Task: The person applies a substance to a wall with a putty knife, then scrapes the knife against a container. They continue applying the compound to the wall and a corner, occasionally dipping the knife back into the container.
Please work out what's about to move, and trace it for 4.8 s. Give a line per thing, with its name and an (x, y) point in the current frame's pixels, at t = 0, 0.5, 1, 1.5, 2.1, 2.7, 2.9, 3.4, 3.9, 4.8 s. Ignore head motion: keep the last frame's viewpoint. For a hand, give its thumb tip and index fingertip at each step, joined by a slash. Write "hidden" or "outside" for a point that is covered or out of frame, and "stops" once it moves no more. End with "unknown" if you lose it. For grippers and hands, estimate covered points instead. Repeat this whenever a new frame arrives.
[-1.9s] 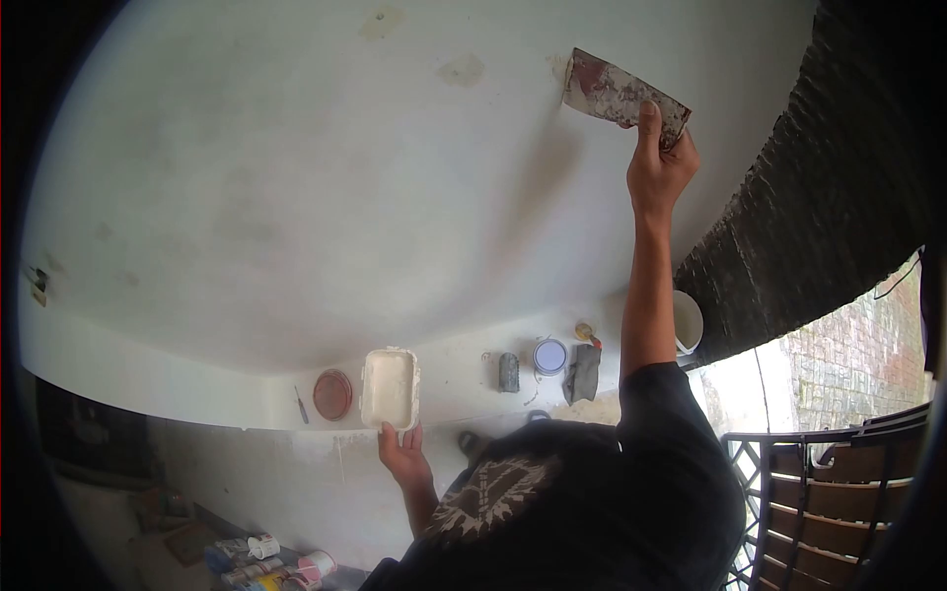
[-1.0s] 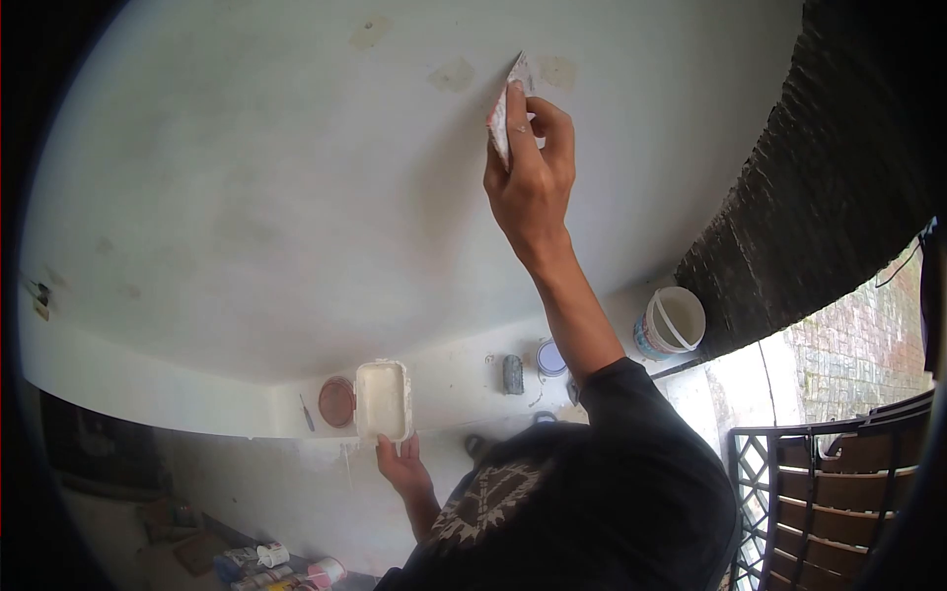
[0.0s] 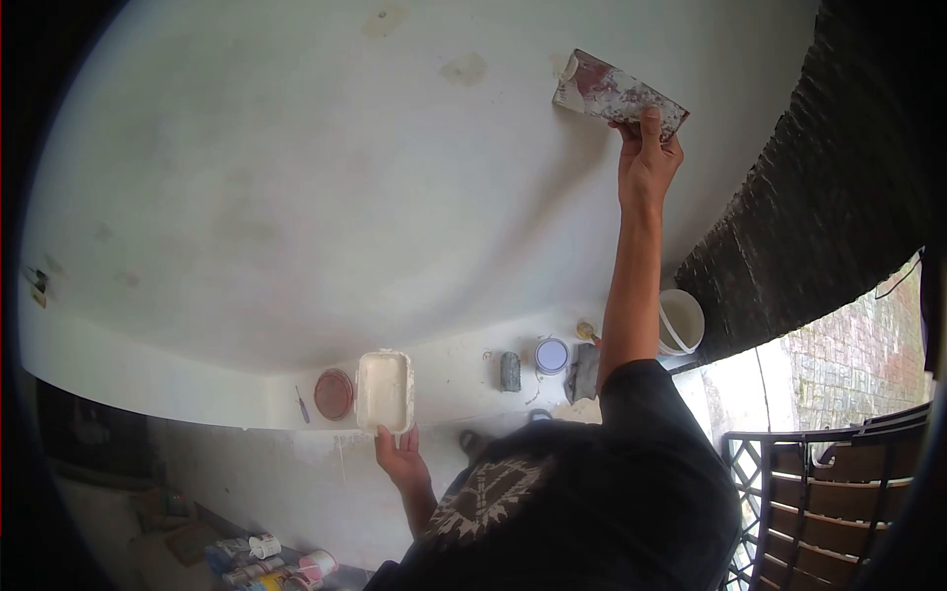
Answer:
putty-stained red scraper blade: (620, 96) (636, 104) (552, 131) (552, 135) (576, 107) (528, 98) (530, 111) (544, 113) (554, 107) (542, 94)
white rectangular putty container: (385, 390) (385, 390) (381, 383) (373, 383) (366, 381) (373, 378) (373, 380) stops
left hand: (378, 430)/(379, 418) (378, 429)/(379, 417) (373, 421)/(377, 410) (362, 419)/(368, 408) (358, 417)/(363, 406) (362, 415)/(369, 403) (363, 416)/(368, 405) (362, 421)/(368, 410) stops
right hand: (655, 109)/(641, 102) (673, 121)/(658, 110) (540, 157)/(529, 139) (555, 146)/(544, 124) (569, 118)/(571, 93) (506, 128)/(504, 101) (525, 139)/(513, 113) (551, 142)/(537, 111) (552, 141)/(545, 104) (522, 123)/(519, 91)

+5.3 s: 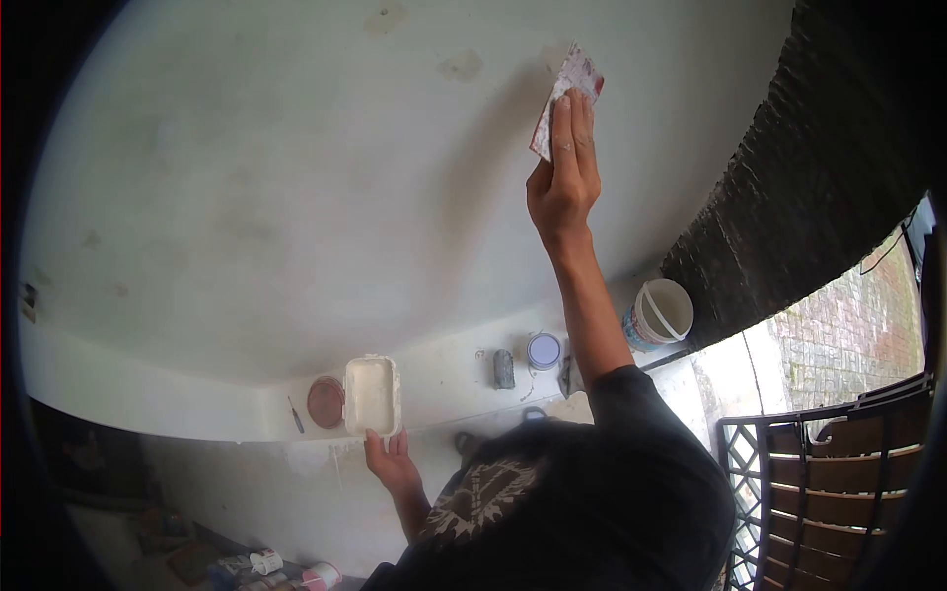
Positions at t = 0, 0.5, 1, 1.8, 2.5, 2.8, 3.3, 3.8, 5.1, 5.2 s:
putty-stained red scraper blade: (565, 102) (573, 92) (536, 88) (562, 108) (541, 83) (511, 119) (499, 287) (548, 165) (591, 113) (591, 111)
white rectangular putty container: (371, 394) (371, 401) (371, 403) (371, 405) (371, 407) (371, 409) (372, 410) (368, 407) (344, 415) (344, 416)
left hand: (366, 434)/(369, 421) (367, 441)/(369, 427) (367, 441)/(369, 428) (368, 445)/(371, 432) (370, 446)/(373, 432) (370, 448)/(373, 434) (377, 446)/(379, 437) (360, 443)/(366, 433) (338, 453)/(344, 440) (339, 453)/(344, 440)
right hand: (560, 135)/(554, 97) (572, 124)/(572, 87) (520, 116)/(519, 85) (566, 134)/(567, 98) (532, 117)/(532, 82) (509, 151)/(503, 119) (501, 298)/(479, 273) (562, 179)/(561, 179) (608, 129)/(615, 119) (608, 131)/(615, 121)

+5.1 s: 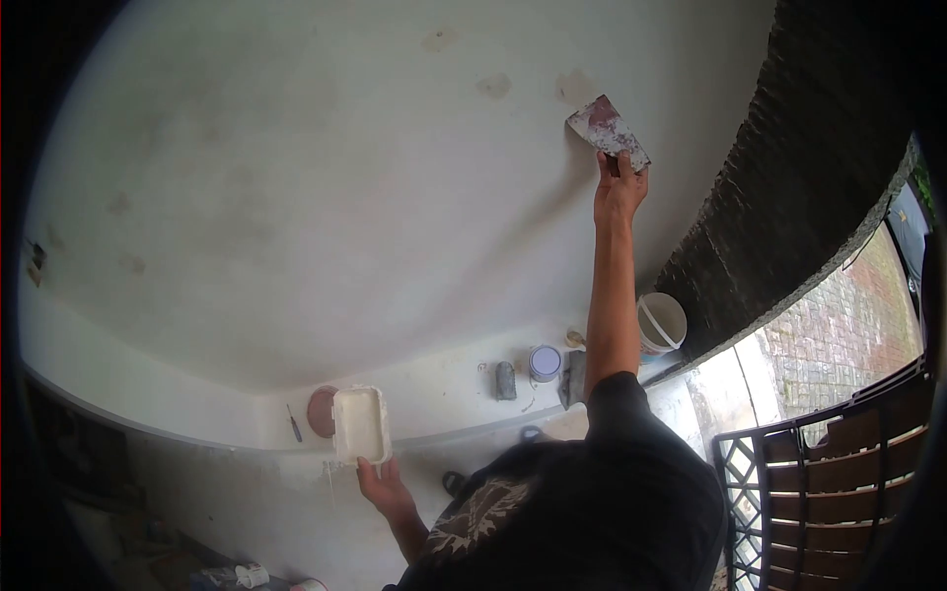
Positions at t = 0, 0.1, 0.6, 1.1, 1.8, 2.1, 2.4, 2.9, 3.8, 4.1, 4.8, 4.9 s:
putty-stained red scraper blade: (608, 134) (608, 133) (609, 126) (614, 107) (636, 123) (585, 126) (564, 119) (570, 117) (557, 116) (586, 115) (566, 102) (549, 102)
white rectangular putty container: (361, 424) (361, 425) (359, 425) (362, 418) (360, 420) (348, 421) (341, 425) (341, 424) (338, 419) (330, 420) (323, 411) (322, 411)
left hand: (357, 462)/(359, 450) (358, 462)/(360, 450) (355, 463)/(358, 450) (357, 456)/(360, 444) (354, 455)/(356, 444) (344, 459)/(346, 446) (338, 463)/(341, 452) (338, 461)/(341, 449) (331, 457)/(337, 445) (325, 457)/(330, 444) (315, 448)/(322, 436) (315, 449)/(322, 438)
right hand: (624, 150)/(629, 141) (623, 151)/(628, 143) (626, 143)/(629, 136) (637, 117)/(639, 112) (644, 139)/(648, 126) (581, 154)/(582, 128) (549, 148)/(548, 126) (555, 145)/(554, 124) (542, 148)/(543, 120) (572, 145)/(578, 114) (549, 130)/(559, 100) (523, 131)/(535, 102)

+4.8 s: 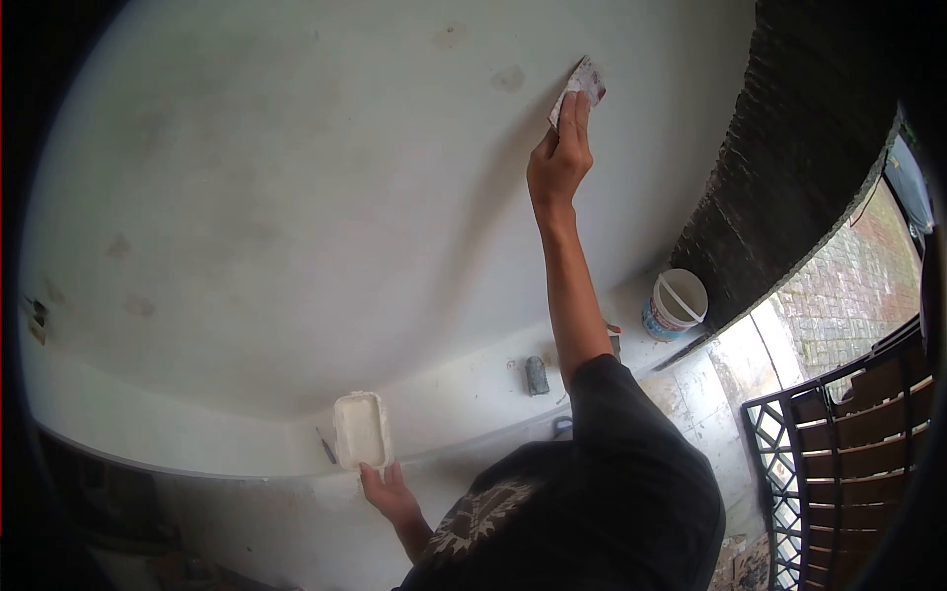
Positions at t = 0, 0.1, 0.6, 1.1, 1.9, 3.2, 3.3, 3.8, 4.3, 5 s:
putty-stained red scraper blade: (577, 95) (560, 96) (646, 105) (649, 86) (633, 78) (584, 92) (573, 92) (558, 96) (552, 101) (566, 100)
white rectangular putty container: (363, 430) (361, 430) (360, 432) (377, 418) (391, 411) (346, 417) stops
left hand: (359, 469)/(363, 456) (359, 469)/(364, 457) (356, 471)/(361, 457) (376, 456)/(377, 444) (389, 448)/(389, 438) (340, 451)/(345, 438) (342, 448)/(347, 434) (342, 447)/(344, 429) (342, 443)/(346, 427) (346, 450)/(347, 431)
right hand: (563, 123)/(570, 93) (538, 128)/(547, 97) (674, 121)/(677, 111) (677, 92)/(671, 87) (662, 79)/(648, 79) (570, 123)/(575, 87) (562, 121)/(565, 86) (545, 122)/(547, 88) (543, 133)/(544, 94) (553, 133)/(549, 100)

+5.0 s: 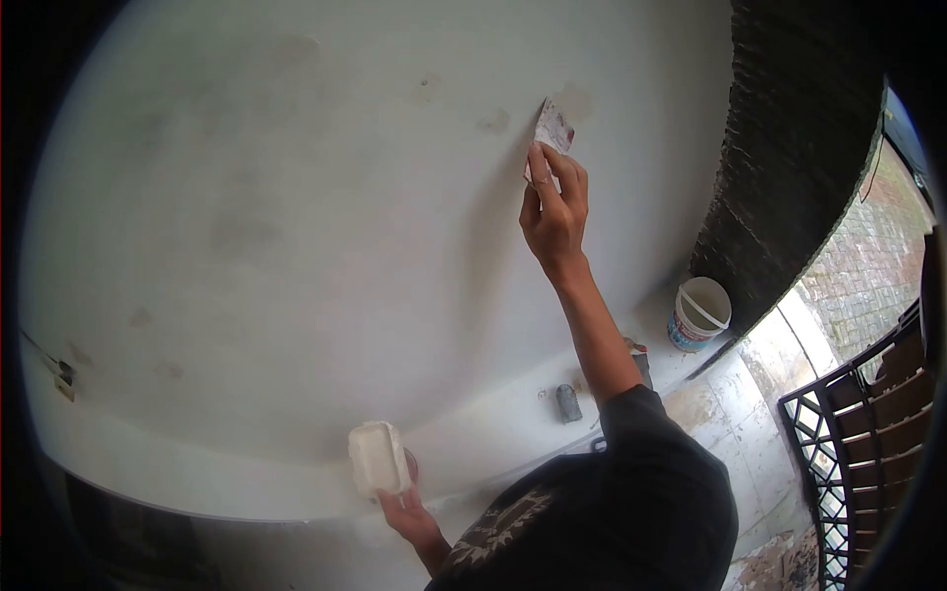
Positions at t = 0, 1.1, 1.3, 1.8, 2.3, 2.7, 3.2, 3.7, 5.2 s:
putty-stained red scraper blade: (549, 140) (517, 302) (528, 408) (636, 161) (653, 121) (625, 139) (488, 456) (451, 533) outside
white rectangular putty container: (379, 460) (430, 471) (446, 497) (439, 527) (414, 532) (428, 494) (472, 467) (421, 538) outside
left hand: (379, 494)/(379, 476) (439, 507)/(433, 499) (462, 527)/(452, 521) (444, 560)/(440, 547) (430, 562)/(423, 552) (438, 533)/(434, 523) (483, 496)/(475, 489) (443, 557)/(434, 556) outside
right hand: (542, 176)/(531, 145) (525, 335)/(515, 309) (538, 418)/(520, 406) (661, 174)/(653, 171) (685, 125)/(678, 122) (651, 127)/(643, 130) (527, 454)/(499, 460) (481, 533)/(456, 543) outside/(329, 584)

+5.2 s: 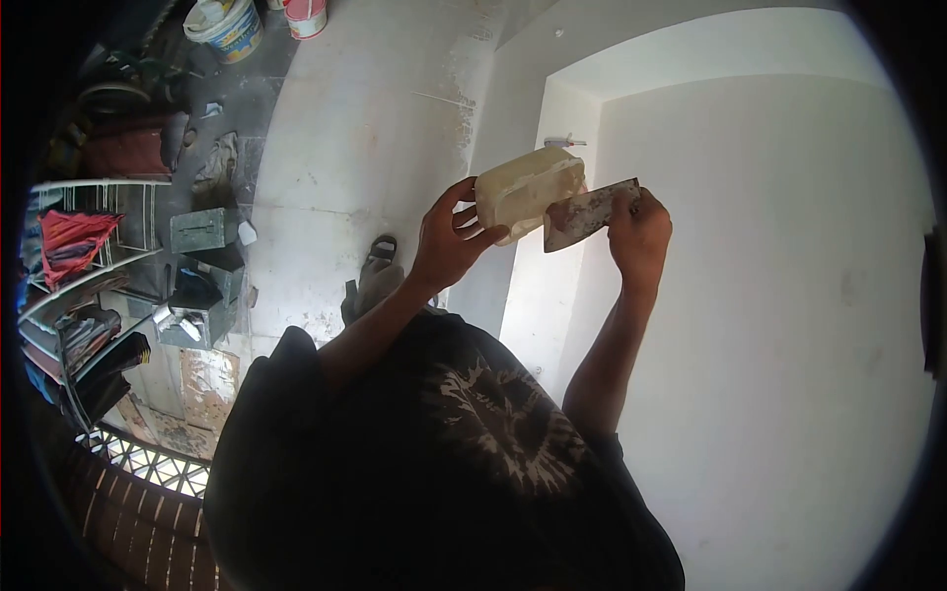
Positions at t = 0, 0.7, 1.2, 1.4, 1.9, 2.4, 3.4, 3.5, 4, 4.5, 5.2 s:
putty-stained red scraper blade: (590, 214) (637, 202) (546, 144) (534, 67) outside outside outside outside outside outside (770, 44)
white rectangular putty container: (528, 191) (534, 181) (497, 108) (487, 72) outside outside outside outside outside outside outside
left hand: (505, 231)/(482, 182) (498, 196)/(487, 179) (470, 120)/(464, 118) (459, 78)/(454, 79) outside outside outside outside outside outside outside
right hand: (622, 191)/(616, 208) (651, 237)/(650, 237) (552, 172)/(557, 179) (550, 88)/(552, 88) (585, 21)/(592, 17) outside outside outside outside outside (759, 38)/(767, 48)

